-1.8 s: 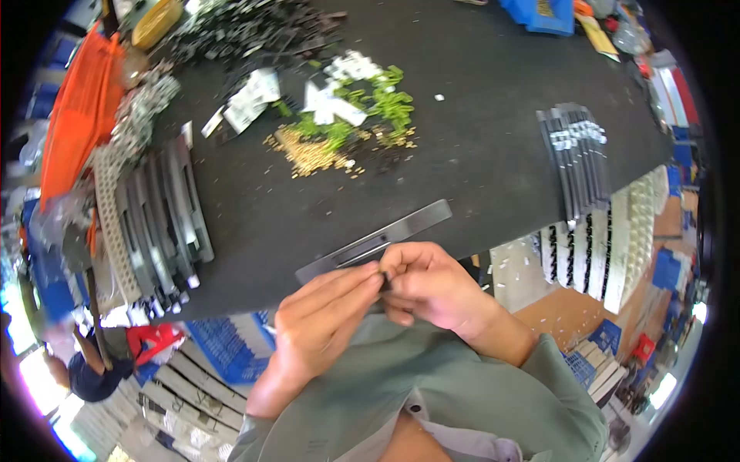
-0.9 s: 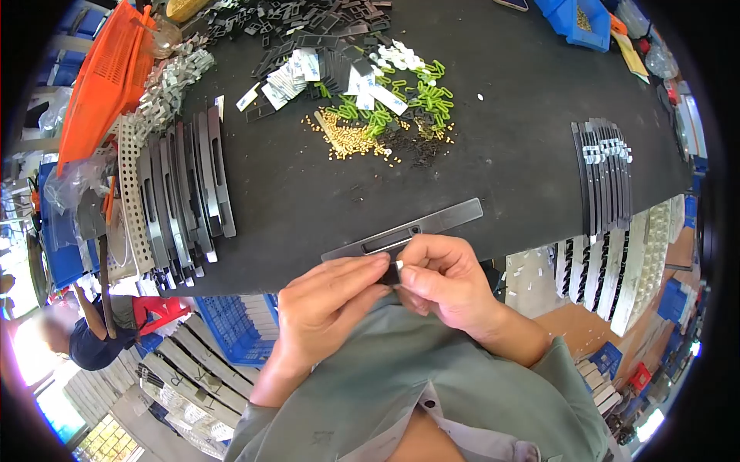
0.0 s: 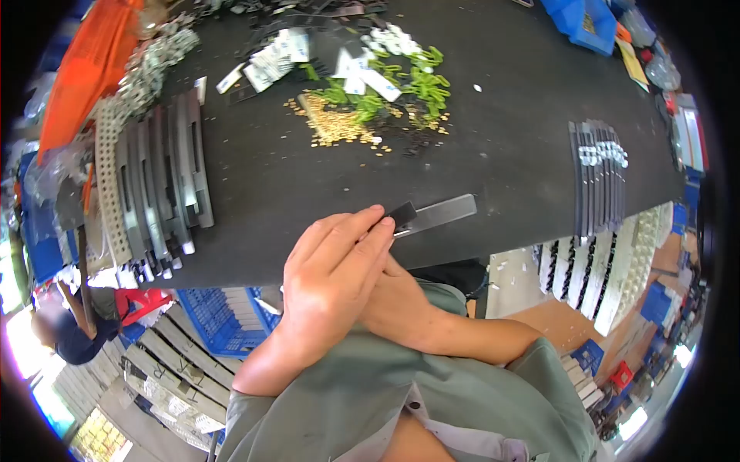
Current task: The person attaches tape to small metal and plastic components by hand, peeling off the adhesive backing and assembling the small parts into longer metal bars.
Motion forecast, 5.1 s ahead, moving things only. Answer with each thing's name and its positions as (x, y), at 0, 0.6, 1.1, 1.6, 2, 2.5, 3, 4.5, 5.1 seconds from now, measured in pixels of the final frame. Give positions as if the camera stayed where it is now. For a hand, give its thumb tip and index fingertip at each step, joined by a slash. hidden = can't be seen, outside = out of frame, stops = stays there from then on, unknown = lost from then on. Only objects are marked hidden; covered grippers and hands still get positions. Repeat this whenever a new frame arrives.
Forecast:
long grey slotted metal bar: (395, 226) (423, 215) (423, 222) (556, 175) (575, 167) (570, 183) stops
black adhesive cover plate: (399, 216) (452, 206) (472, 180) hidden hidden hidden hidden hidden hidden
small silver and black latch block: hidden hidden hidden hidden hidden hidden hidden (370, 239) (412, 212)
left hand: (377, 242)/(386, 223) (425, 231)/(437, 194) (381, 266)/(379, 235) (374, 254)/(379, 242) (191, 149)/(188, 118) (188, 42)/(188, 40) (240, 114)/(237, 113) (344, 250)/(346, 222) (340, 199)/(327, 192)
right hand: (351, 295)/(337, 268) (333, 287)/(317, 245) (415, 260)/(406, 229) (551, 205)/(561, 191) (572, 191)/(594, 165) (485, 243)/(495, 208) (389, 239)/(377, 201) (391, 242)/(372, 225) (421, 221)/(418, 203)

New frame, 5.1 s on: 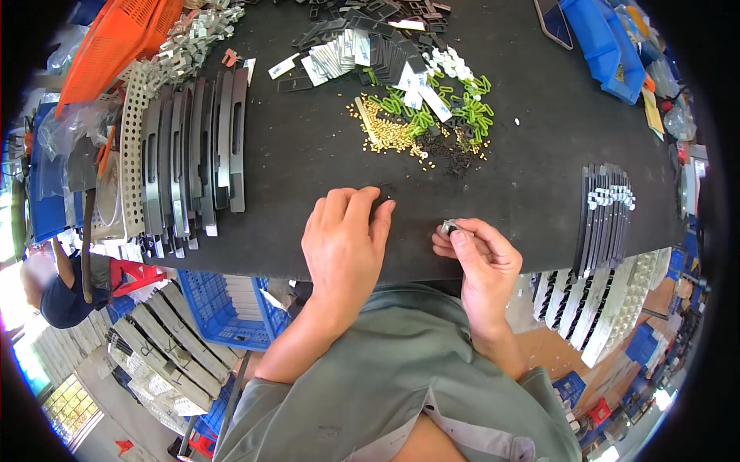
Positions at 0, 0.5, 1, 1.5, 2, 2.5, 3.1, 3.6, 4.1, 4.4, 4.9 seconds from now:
small silver and black latch block: (450, 228) (436, 231) (431, 233) (430, 234) (432, 235) (439, 259) (438, 260) (436, 257) (437, 273) (421, 274) (438, 251)
left hand: (384, 205)/(373, 196) (336, 195)/(335, 175) (329, 197)/(324, 188) (295, 191)/(294, 181) (332, 188)/(324, 187) (419, 267)/(428, 257) (417, 271)/(424, 258) (404, 258)/(407, 251) (421, 268)/(427, 263) (406, 271)/(408, 266) (413, 244)/(418, 230)
right hand: (458, 237)/(456, 220) (440, 243)/(441, 225) (437, 244)/(437, 225) (436, 247)/(437, 227) (441, 244)/(439, 225) (438, 268)/(432, 248) (439, 267)/(432, 249) (441, 263)/(434, 246) (434, 284)/(432, 262) (423, 287)/(424, 269) (439, 264)/(439, 244)

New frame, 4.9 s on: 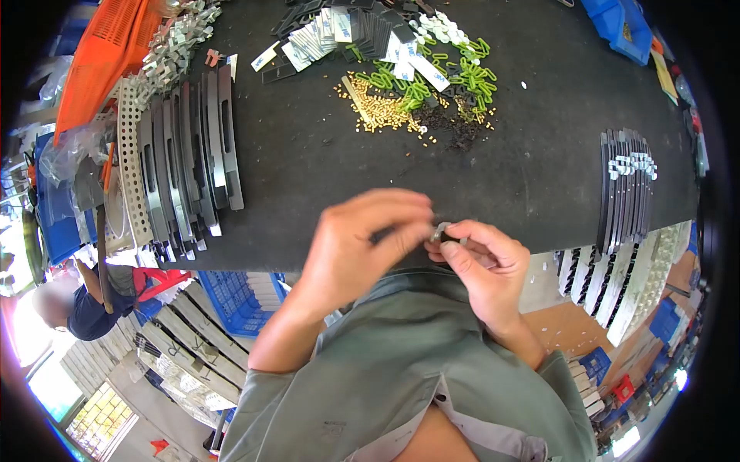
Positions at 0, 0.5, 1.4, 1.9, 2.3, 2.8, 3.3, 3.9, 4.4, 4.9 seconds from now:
small silver and black latch block: (445, 234) (452, 211) (449, 213) (445, 206) (425, 202) (444, 214) (426, 219) (425, 222) (458, 233) (420, 208)
short grey metal slider strip: hidden hidden hidden hidden hidden hidden hidden hidden (337, 233) (362, 226)
left hand: (417, 229)/(421, 213) (361, 129)/(354, 124) (360, 219)/(359, 204) (368, 210)/(367, 203) (426, 215)/(419, 208) (412, 229)/(427, 203) outside outside (301, 234)/(299, 221) (361, 240)/(353, 218)
right hand: (447, 249)/(445, 228) (461, 226)/(459, 204) (452, 233)/(452, 213) (465, 207)/(451, 194) (455, 205)/(434, 193) (433, 225)/(427, 202) (428, 221)/(426, 213) (423, 229)/(429, 215) (453, 239)/(451, 224) (420, 210)/(412, 197)

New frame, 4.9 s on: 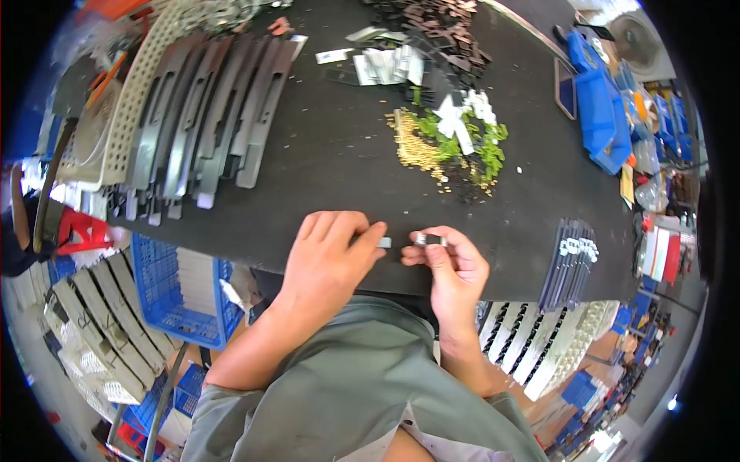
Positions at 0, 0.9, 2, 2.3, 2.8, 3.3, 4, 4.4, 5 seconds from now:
small silver and black latch block: (430, 240) (422, 246) (426, 247) (422, 252) (423, 249) (420, 254) (424, 253) stops
short grey metal slider strip: (380, 243) (412, 251) (412, 246) (410, 250) (380, 247) (377, 256) (383, 253) (381, 254) (374, 251)
small black plastic clip: hidden hidden hidden hidden hidden hidden hidden (339, 181) (323, 166)
small green plastic insert: hidden hidden hidden hidden hidden hidden hidden (349, 137) (314, 174)
left hand: (373, 256)/(377, 233) (397, 259)/(414, 230) (408, 253)/(410, 242) (412, 262)/(412, 240) (383, 21)/(363, 17) (320, 171)/(325, 158) (415, 129)/(411, 121) (339, 145)/(347, 129) (304, 187)/(311, 177)
right hand: (430, 242)/(425, 230) (420, 249)/(421, 231) (426, 251)/(424, 236) (420, 255)/(419, 242) stops

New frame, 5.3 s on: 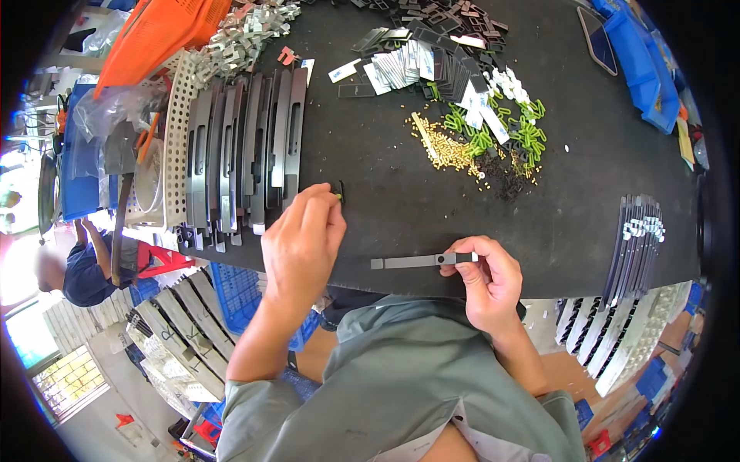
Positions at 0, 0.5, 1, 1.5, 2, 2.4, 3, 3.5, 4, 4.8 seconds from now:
small silver and black latch block: (466, 258) (466, 259) (482, 260) (512, 241) (512, 245) (518, 246) (599, 242) stops
short grey metal slider strip: (413, 261) (413, 262) (437, 263) (460, 235) (462, 249) (465, 247) (575, 219) (570, 216) stops
small black plastic clip: (341, 191) (331, 187) (363, 207) (389, 228) (415, 249) (416, 248) (549, 192) (540, 188) (537, 189) (531, 188)
small green plastic insert: (338, 196) (331, 189) (354, 204) hidden hidden hidden hidden hidden hidden hidden
long grey slotted metal bar: (295, 136) (295, 136) (295, 136) (295, 136) (295, 136) (306, 120) (430, 245) (453, 239) (472, 239) (467, 237)
left hand: (331, 205)/(330, 196) (329, 207)/(323, 193) (351, 210)/(350, 195) (407, 251)/(413, 225) (425, 264)/(424, 242) (296, 154)/(314, 134) (401, 259)/(419, 247) (433, 260)/(439, 245) (517, 102)/(520, 95) (451, 246)/(470, 238)
right hand: (460, 259)/(457, 249) (459, 259)/(458, 250) (480, 263)/(481, 251) (505, 241)/(504, 230) (504, 245)/(503, 234) (509, 247)/(509, 233) (597, 244)/(598, 229) (595, 243)/(598, 229) stops

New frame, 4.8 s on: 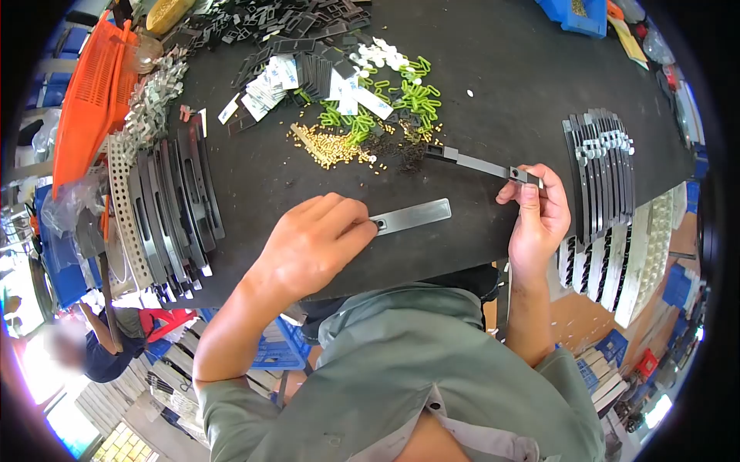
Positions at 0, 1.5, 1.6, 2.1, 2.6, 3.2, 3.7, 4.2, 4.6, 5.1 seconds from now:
small silver and black latch block: (534, 180) (462, 231) (468, 235) hidden hidden hidden hidden hidden hidden hidden
long grey slotted metal bar: (372, 226) (363, 244) (368, 244) (423, 275) (407, 259) (374, 236) (374, 236) (374, 236) (374, 236) (429, 218)
black adhesive cover plate: hidden hidden hidden (219, 133) (219, 133) (232, 125) (398, 259) (406, 274) (392, 284) (420, 219)
left hand: (354, 240)/(369, 227) (355, 261)/(354, 244) (356, 260)/(375, 237) (414, 293)/(404, 276) (370, 284)/(347, 278) (234, 132)/(226, 127) (393, 278)/(390, 252) (396, 289)/(405, 256) (384, 306)/(389, 281) (401, 234)/(397, 210)
right hand: (526, 183)/(527, 166) (450, 238)/(447, 225) (450, 245)/(450, 228) (481, 320)/(492, 271) (481, 259)/(485, 230) (486, 221)/(487, 190) (408, 264)/(404, 269) (413, 274)/(416, 285) (404, 281)/(406, 288) (350, 301)/(328, 267)

